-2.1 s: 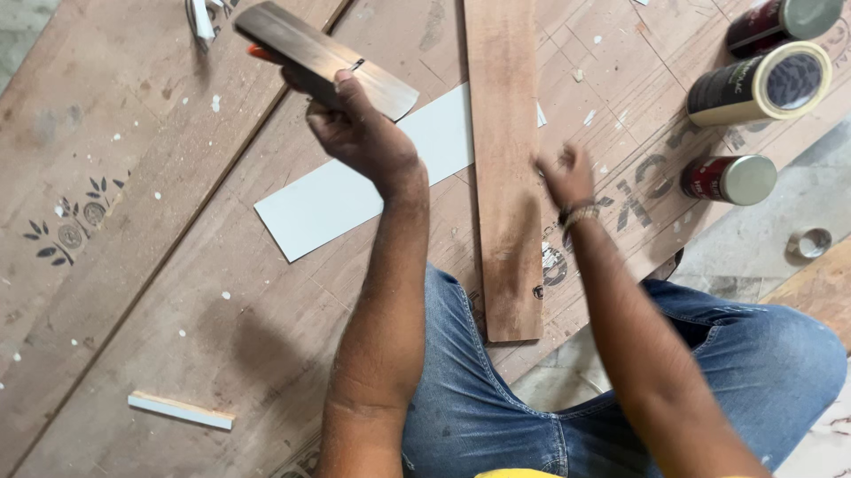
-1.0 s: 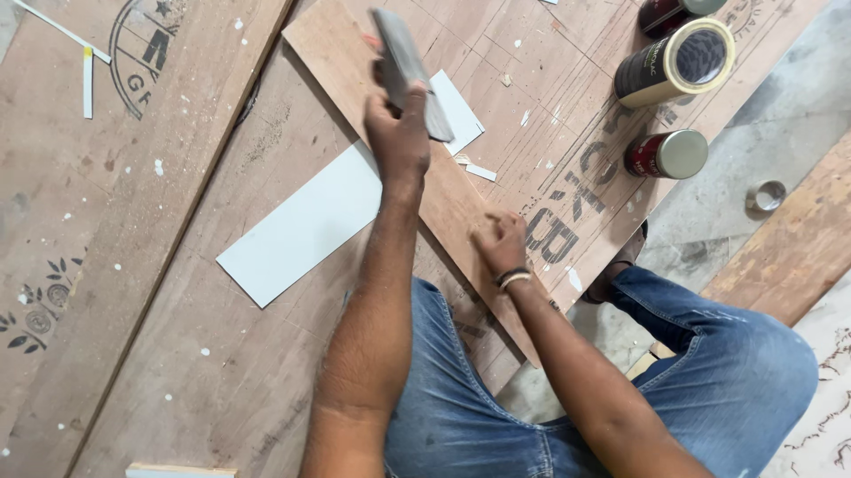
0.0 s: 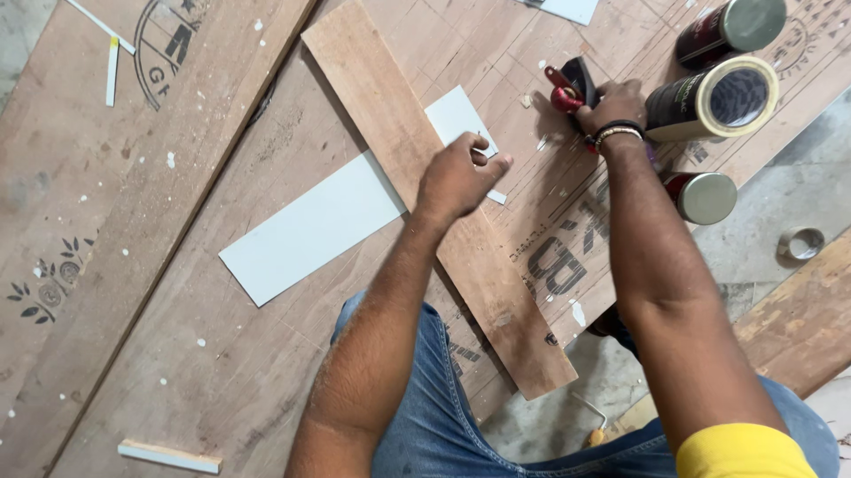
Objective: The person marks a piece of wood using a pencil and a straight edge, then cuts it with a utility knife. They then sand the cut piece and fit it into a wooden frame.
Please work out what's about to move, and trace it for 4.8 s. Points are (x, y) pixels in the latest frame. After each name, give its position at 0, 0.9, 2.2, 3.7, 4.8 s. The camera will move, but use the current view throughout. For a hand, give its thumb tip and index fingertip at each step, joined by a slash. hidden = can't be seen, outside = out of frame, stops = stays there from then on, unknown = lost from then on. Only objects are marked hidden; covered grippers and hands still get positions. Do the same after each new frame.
long wooden plank: (439, 206) (439, 206) (465, 189) (463, 169) (459, 176)
purple utility knife: (648, 149) (552, 241) (558, 329) (561, 313) (565, 315)
narrow laminate scrap, grey on one side: (496, 197) (487, 189) (575, 166) stops
left hand: (508, 161)/(480, 147) (425, 193)/(375, 163) (430, 178)/(388, 138) (428, 173)/(387, 141) (426, 169)/(388, 137)
right hand: (581, 113)/(600, 96) (495, 210)/(508, 207) (494, 306)/(534, 265) (488, 299)/(532, 254) (497, 295)/(528, 256)

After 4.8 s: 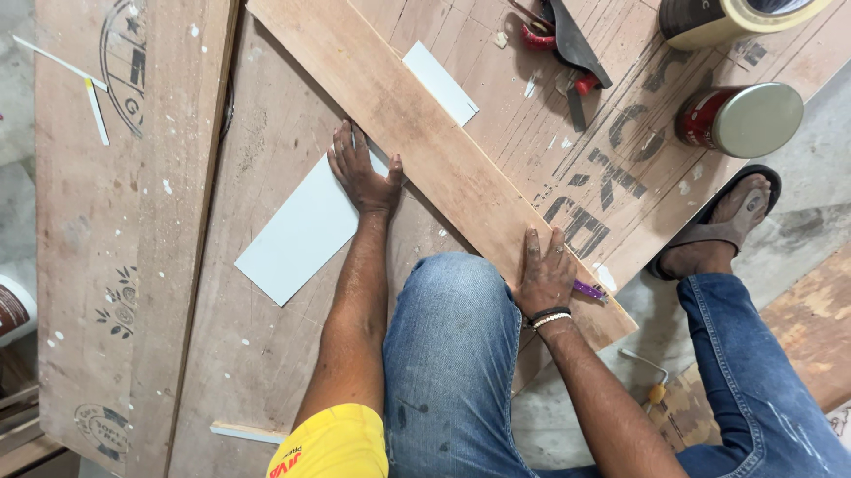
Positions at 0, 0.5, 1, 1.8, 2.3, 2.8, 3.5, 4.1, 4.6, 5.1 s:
long wooden plank: (436, 153) (436, 155) (434, 149) (434, 160) (432, 147) (410, 111) (402, 95) (422, 114) (427, 122) (439, 141)
white laminate sheet: (356, 179) (354, 180) (357, 176) (351, 181) (353, 180) (353, 180) (353, 180) (353, 180) (353, 180) (335, 147)
purple utility knife: (585, 288) (587, 290) (586, 287) (622, 241) (580, 115) (452, 72) (435, 84) (498, 153) (560, 229) (517, 239)
left hand: (399, 152)/(354, 124) (398, 153)/(356, 124) (398, 154)/(355, 126) (391, 146)/(350, 124) (367, 75)/(331, 68) (363, 68)/(327, 58) (357, 59)/(322, 52) (363, 59)/(324, 54) (370, 66)/(331, 55) (358, 130)/(304, 87)
right hand: (507, 272)/(534, 227) (502, 270)/(534, 226) (497, 284)/(533, 227) (642, 200)/(642, 186) (585, 114)/(583, 98) (456, 95)/(456, 85) (445, 103)/(456, 93) (502, 156)/(511, 155) (552, 237)/(556, 222) (510, 258)/(534, 219)

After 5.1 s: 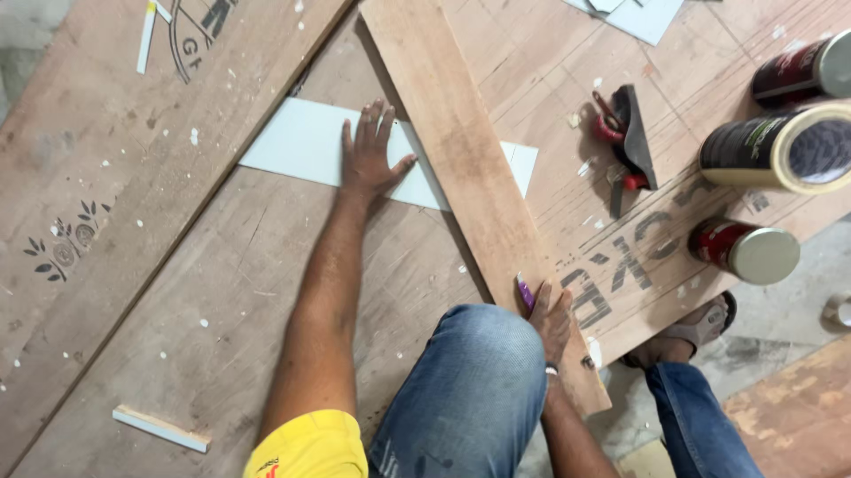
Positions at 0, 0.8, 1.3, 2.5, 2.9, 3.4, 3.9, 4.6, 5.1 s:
long wooden plank: (476, 186) (473, 204) (479, 201) (472, 210) (467, 208) (464, 211) stops
white laminate sheet: (386, 159) (375, 218) (380, 217) (387, 216) (385, 215) (387, 212) (399, 207) stops
purple utility knife: (527, 295) (521, 319) (527, 310) (534, 314) (529, 316) (530, 296) (514, 305) stops
left hand: (418, 152)/(386, 98) (410, 223)/(369, 179) (427, 204)/(384, 175) (454, 219)/(414, 182) stops
right hand: (513, 311)/(550, 282) (494, 347)/(521, 297) (511, 332)/(529, 300) (510, 336)/(540, 303) (508, 336)/(537, 304) (514, 325)/(546, 292) (494, 328)/(525, 296) (483, 329)/(523, 293) (480, 330)/(525, 291)

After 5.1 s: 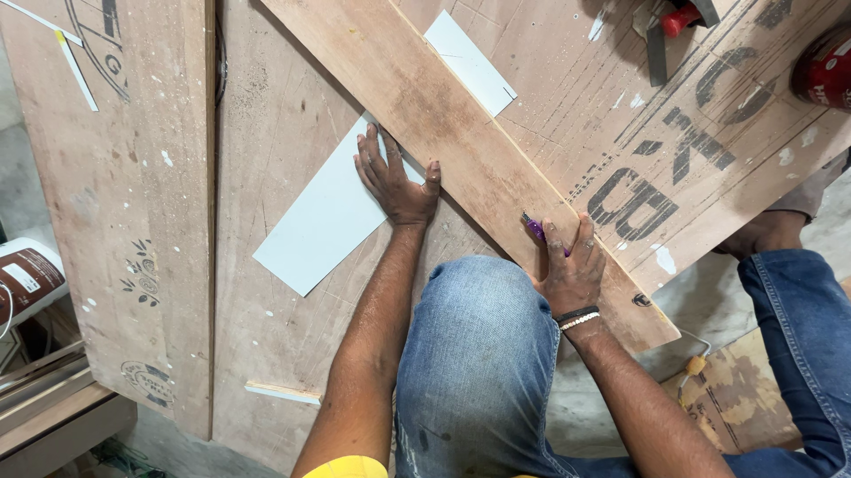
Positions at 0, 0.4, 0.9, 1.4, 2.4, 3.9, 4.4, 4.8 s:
long wooden plank: (463, 143) (464, 146) (459, 147) (411, 59) (375, 60) (384, 65) (401, 67) (403, 69)
white laminate sheet: (386, 159) (383, 159) (357, 174) stops
purple utility knife: (543, 232) (543, 231) (550, 233) (591, 166) (485, 89) (471, 88) (567, 117) (522, 62)
left hand: (442, 161)/(383, 127) (443, 162)/(385, 128) (362, 74)/(309, 84) (355, 28)/(300, 61) (363, 31)/(309, 55) stops
right hand: (512, 271)/(550, 219) (516, 275)/(551, 218) (535, 263)/(563, 217) (572, 171)/(579, 151) (484, 99)/(489, 93) (474, 98)/(487, 98) (574, 119)/(577, 136) (522, 39)/(536, 42)

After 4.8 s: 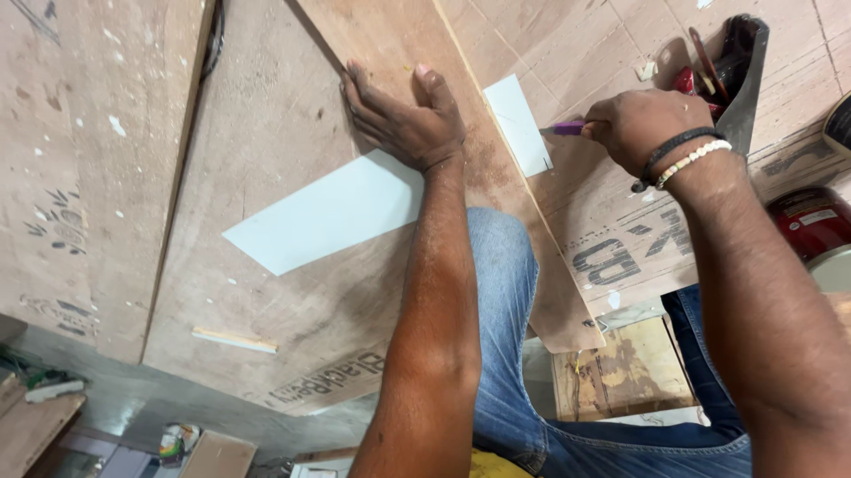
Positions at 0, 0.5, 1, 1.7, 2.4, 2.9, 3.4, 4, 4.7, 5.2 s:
long wooden plank: (468, 139) (464, 134) (461, 141) (474, 195) (577, 199) (580, 226) (534, 180) (485, 224) stops
white laminate sheet: (383, 189) (383, 189) (383, 189) (383, 189) (363, 224) (384, 248) (372, 261) (376, 243) (373, 248) (375, 259)
purple utility knife: (569, 127) (533, 156) (645, 177) (641, 161) stops
wide laminate offcut, grey on one side: (519, 126) (493, 146) (675, 225) stops
left hand: (421, 69)/(352, 65) (423, 66)/(351, 63) (419, 66)/(350, 62) (414, 43)/(333, 45) (409, 227)/(334, 182) (363, 224)/(347, 219) (349, 243)/(344, 241) (380, 217)/(350, 193) (524, 216)/(492, 166) (524, 204)/(497, 158)
right hand: (586, 126)/(593, 122) (550, 160)/(550, 162) (631, 198)/(661, 169) (491, 281)/(551, 241) (545, 285)/(608, 266) (617, 322)/(669, 291) (476, 276)/(513, 261) (550, 217)/(554, 205) (696, 194)/(735, 200) (768, 73)/(711, 54)

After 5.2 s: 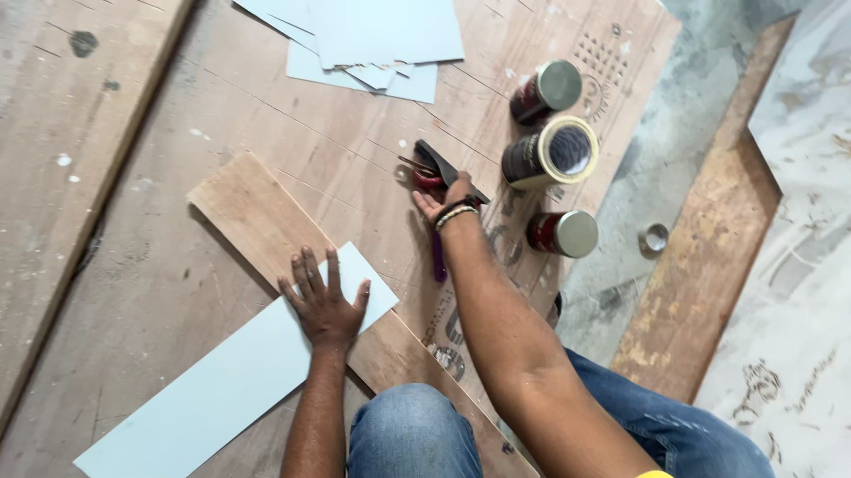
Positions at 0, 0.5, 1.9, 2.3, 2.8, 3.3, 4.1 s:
hand plane with red handles: (443, 174) (479, 179) (350, 229) (376, 274) (376, 284) (386, 297) (356, 237)
white laminate sheet: (246, 372) (259, 351) (248, 361) (239, 359) (236, 360) (239, 361) (241, 364)
left hand: (368, 281)/(328, 248) (363, 281)/(334, 252) (375, 291)/(342, 265) stops
right hand: (465, 171)/(439, 178) (490, 199)/(478, 207) (361, 223)/(373, 234) (382, 261)/(391, 270) (384, 274)/(389, 280) (392, 282)/(396, 283) (366, 229)/(372, 233)

